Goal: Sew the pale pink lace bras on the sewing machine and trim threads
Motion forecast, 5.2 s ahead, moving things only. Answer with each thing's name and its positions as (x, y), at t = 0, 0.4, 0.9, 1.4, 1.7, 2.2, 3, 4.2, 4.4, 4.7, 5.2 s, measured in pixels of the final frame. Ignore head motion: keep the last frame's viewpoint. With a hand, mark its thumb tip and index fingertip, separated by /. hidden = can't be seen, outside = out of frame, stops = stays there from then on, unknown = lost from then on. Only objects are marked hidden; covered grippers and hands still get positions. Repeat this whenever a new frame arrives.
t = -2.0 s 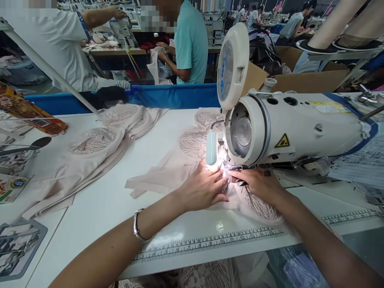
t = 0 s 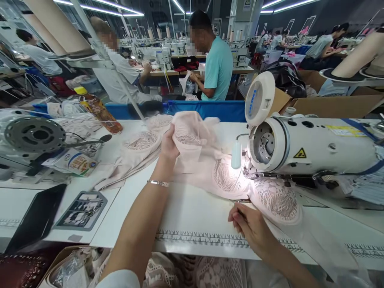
pale pink lace bra: (191, 140) (180, 141) (168, 135) (211, 240) outside outside outside outside outside outside outside
small black thread snips: (235, 210) (209, 160) (215, 171) (246, 238) outside outside (294, 281) outside outside outside outside
left hand: (176, 121)/(187, 121) (154, 123)/(172, 119) (115, 119)/(145, 111) (203, 287)/outside outside (232, 279)/(204, 274) (228, 281)/(207, 276) (251, 270)/(236, 255) outside/(265, 269) outside outside
right hand: (233, 208)/(231, 220) (209, 152)/(208, 161) (213, 162)/(209, 177) (226, 239)/(240, 252) outside outside outside outside unknown

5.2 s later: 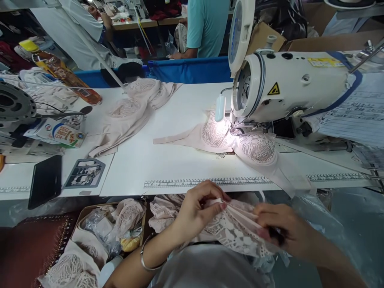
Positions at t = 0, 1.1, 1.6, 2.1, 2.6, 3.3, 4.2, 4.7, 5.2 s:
pale pink lace bra: (240, 226) (239, 219) (244, 219) (246, 217) (250, 222) (244, 218) (273, 237) (208, 227) (196, 213)
small black thread snips: (276, 234) (289, 215) (283, 207) (288, 199) (285, 208) (274, 199) hidden hidden (239, 198)
left hand: (228, 204)/(224, 206) (235, 236)/(235, 207) (246, 206)/(238, 212) (245, 203)/(236, 209) (260, 204)/(256, 206) (257, 199)/(252, 206) (268, 281)/(279, 242) (177, 240)/(166, 244) (226, 146)/(227, 150)
right hand: (258, 220)/(262, 233) (262, 214)/(270, 221) (257, 209)/(262, 206) (266, 194)/(277, 205) (261, 199)/(265, 200) (256, 192)/(251, 193) unknown

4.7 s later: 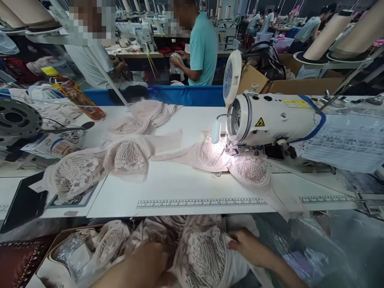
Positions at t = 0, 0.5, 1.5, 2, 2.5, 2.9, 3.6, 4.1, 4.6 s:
pale pink lace bra: (203, 256) (191, 236) stops
small black thread snips: hidden (235, 220) (238, 224) (255, 169) (260, 158) (243, 165) (240, 167) (239, 166) (241, 162)
left hand: (168, 272)/(155, 277) (222, 165)/(223, 170) unknown
right hand: (226, 240)/(229, 250) (247, 221)/(235, 216) (244, 220)/(231, 220) (254, 168)/(246, 163) (250, 154)/(247, 156) (246, 162)/(232, 159) (245, 165)/(230, 159) (241, 165)/(233, 162) (243, 163)/(234, 158)

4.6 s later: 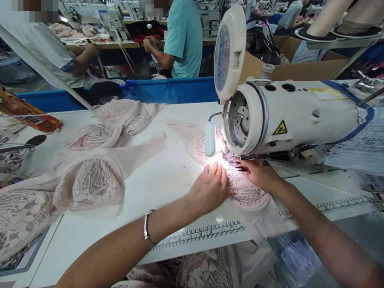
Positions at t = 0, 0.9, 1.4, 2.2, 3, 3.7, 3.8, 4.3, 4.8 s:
pale pink lace bra: (224, 170) (222, 169) (221, 167) (212, 164) (212, 161) (210, 161) (210, 161) (210, 158) (209, 162)
small black thread snips: (242, 168) (239, 176) (241, 175) (242, 180) (240, 184) (241, 184) (241, 184) (242, 181) (245, 183)
left hand: (230, 186)/(224, 172) (215, 169)/(223, 164) (227, 181)/(228, 180) (221, 172)/(222, 178) (220, 178)/(223, 176) (227, 181)/(224, 180) (227, 180)/(225, 178) (223, 174)/(223, 169) (219, 197)/(202, 198)
right hand: (244, 169)/(233, 163) (244, 172)/(228, 165) (247, 172)/(230, 168) (246, 172)/(228, 171) (239, 180)/(235, 181) (245, 171)/(227, 171) (244, 171)/(227, 172) (248, 172)/(228, 166) (248, 173)/(229, 174)

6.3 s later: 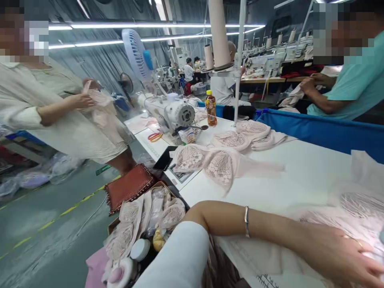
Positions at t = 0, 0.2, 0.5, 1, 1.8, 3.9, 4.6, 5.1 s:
pale pink lace bra: (339, 220) (343, 229) (326, 229) (321, 227) (314, 216) (316, 196) stops
left hand: (355, 285)/(371, 286) (367, 287)/(355, 279) (364, 286)/(360, 284) (357, 287)/(365, 275) (364, 285)/outside unknown

